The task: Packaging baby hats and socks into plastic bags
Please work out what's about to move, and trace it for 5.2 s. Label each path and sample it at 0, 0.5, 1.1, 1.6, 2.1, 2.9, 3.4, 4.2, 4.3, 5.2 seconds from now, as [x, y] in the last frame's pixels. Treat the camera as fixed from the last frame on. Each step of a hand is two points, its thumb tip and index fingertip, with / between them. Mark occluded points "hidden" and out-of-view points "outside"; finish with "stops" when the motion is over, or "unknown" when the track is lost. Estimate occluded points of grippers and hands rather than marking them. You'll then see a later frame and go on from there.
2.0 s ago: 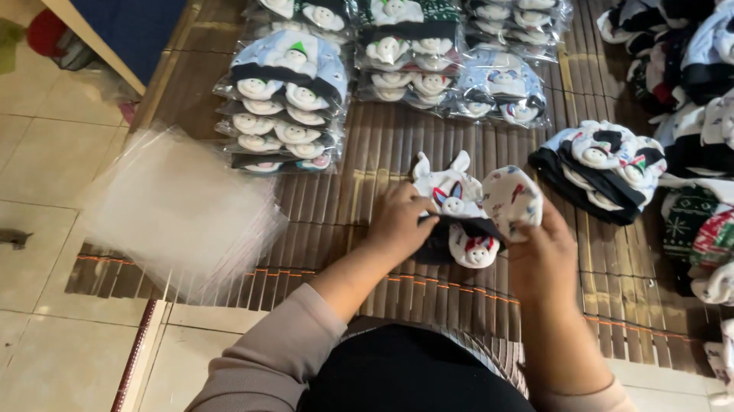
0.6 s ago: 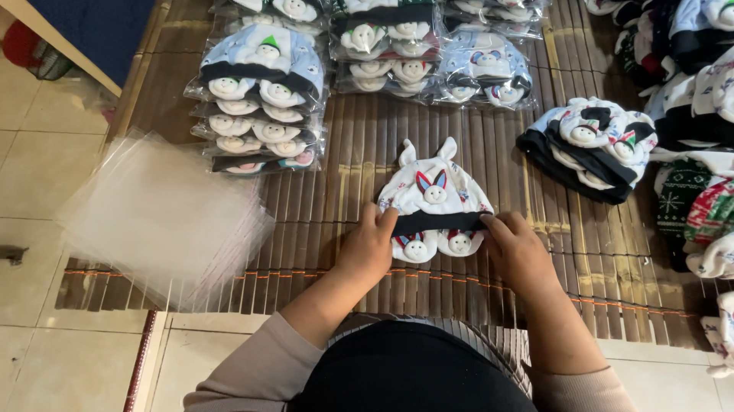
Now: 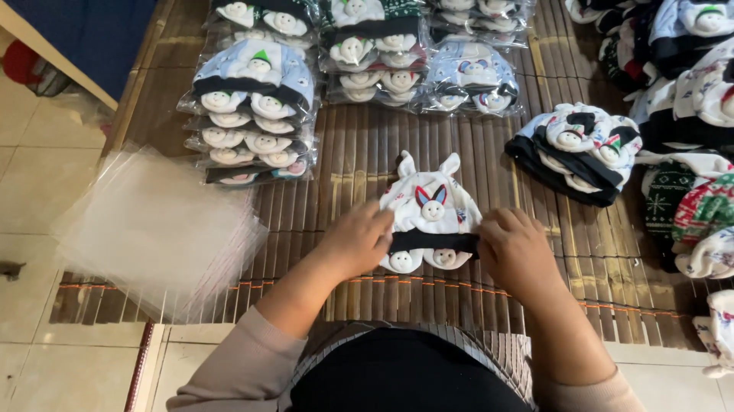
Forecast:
white bunny-eared baby hat with black brim: [431, 212] [426, 207] [428, 204] [429, 203] [425, 207] [430, 208] [422, 199] [416, 198] [418, 198] [517, 208]
left hand: [390, 242]/[387, 231] [433, 221]/[422, 171] [437, 221]/[424, 168] [433, 246]/[422, 197] [389, 222]/[372, 196] [404, 210]/[379, 198] [424, 208]/[415, 188] [298, 232]/[288, 207] [257, 258]/[219, 225] [382, 270]/[378, 259]
right hand: [481, 244]/[478, 232] [424, 217]/[430, 170] [425, 221]/[430, 170] [432, 248]/[430, 206] [446, 238]/[453, 202] [453, 220]/[477, 211] [441, 220]/[441, 201] [424, 233]/[414, 203] [427, 233]/[415, 203] [540, 229]/[544, 204]

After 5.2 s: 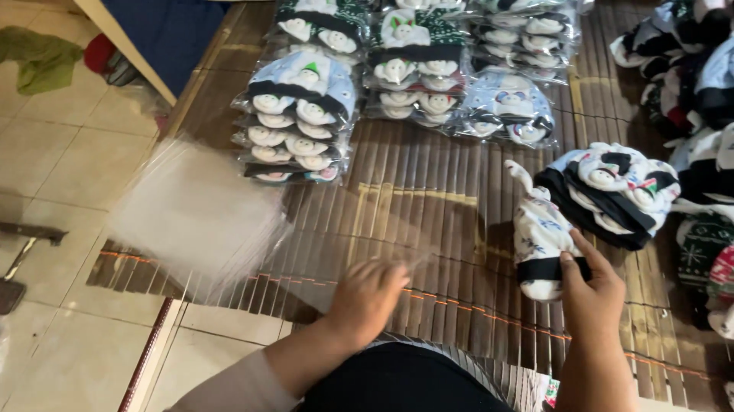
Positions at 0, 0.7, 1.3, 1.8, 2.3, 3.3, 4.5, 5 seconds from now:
white bunny-eared baby hat with black brim: [544, 237] [563, 250] [558, 249] [517, 285] [516, 283] [491, 316] [504, 287] [466, 233]
clear plastic bag: [384, 240] [442, 207] [436, 195] [442, 184] [449, 187] [453, 188] [455, 196] [439, 196]
left hand: [403, 280]/[402, 268] [443, 284]/[472, 270] [423, 236]/[430, 222] [427, 242]/[436, 217] [429, 252]/[442, 227] [449, 228]/[440, 241] [478, 249]/[488, 219] [492, 262]/[509, 240]
right hand: [566, 260]/[572, 236] [587, 277]/[595, 251] [579, 274]/[588, 247] [563, 318]/[559, 285] [547, 310]/[531, 278] [539, 335]/[506, 306] [524, 295]/[537, 276] [481, 275]/[503, 271]

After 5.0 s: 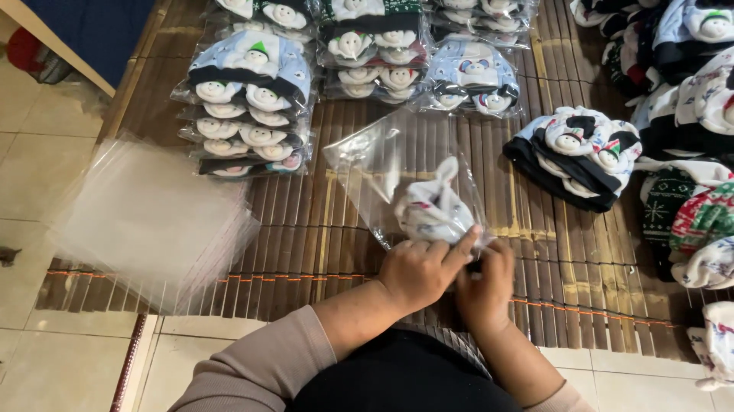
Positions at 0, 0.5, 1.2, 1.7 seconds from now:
white bunny-eared baby hat with black brim: [437, 217] [428, 210] [424, 205] [423, 200]
clear plastic bag: [404, 183] [417, 205] [409, 191] [411, 188]
left hand: [462, 247]/[478, 223] [444, 245]/[467, 218] [434, 241]/[457, 217] [434, 245]/[444, 227]
right hand: [455, 259]/[475, 253] [441, 275]/[461, 255] [427, 282]/[433, 258] [430, 287]/[427, 270]

